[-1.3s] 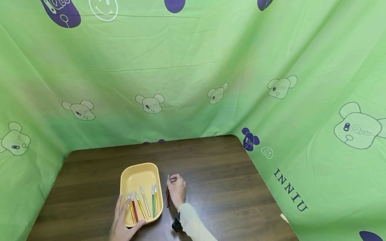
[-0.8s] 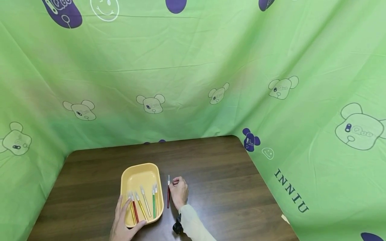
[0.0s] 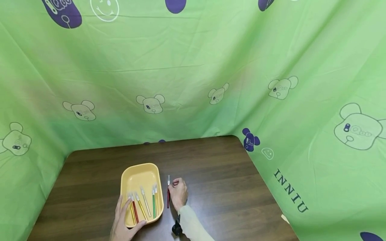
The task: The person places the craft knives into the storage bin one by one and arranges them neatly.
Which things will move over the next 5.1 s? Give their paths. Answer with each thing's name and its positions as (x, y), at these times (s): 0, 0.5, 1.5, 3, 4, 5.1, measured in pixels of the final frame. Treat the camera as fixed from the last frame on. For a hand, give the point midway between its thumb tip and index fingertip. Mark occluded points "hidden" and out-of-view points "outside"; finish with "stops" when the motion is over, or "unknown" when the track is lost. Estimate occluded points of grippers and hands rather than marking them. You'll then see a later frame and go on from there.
red craft knife: (168, 192) (168, 192) (169, 191) (171, 189) (167, 187) (157, 187)
right hand: (181, 184) (180, 185) (180, 184) (179, 183) (175, 180) (166, 179)

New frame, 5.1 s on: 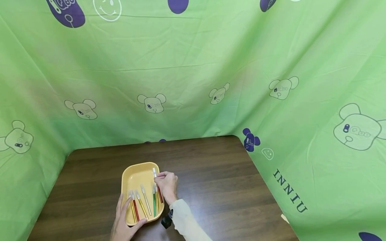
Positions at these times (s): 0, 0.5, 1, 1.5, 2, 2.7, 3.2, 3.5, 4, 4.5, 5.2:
red craft knife: (158, 186) (153, 188) (149, 191) (145, 195) (145, 199) (144, 202) (144, 204) stops
right hand: (166, 178) (161, 181) (157, 183) (154, 187) (153, 189) (154, 193) (152, 194) (151, 195) (151, 198) (150, 197) (149, 193)

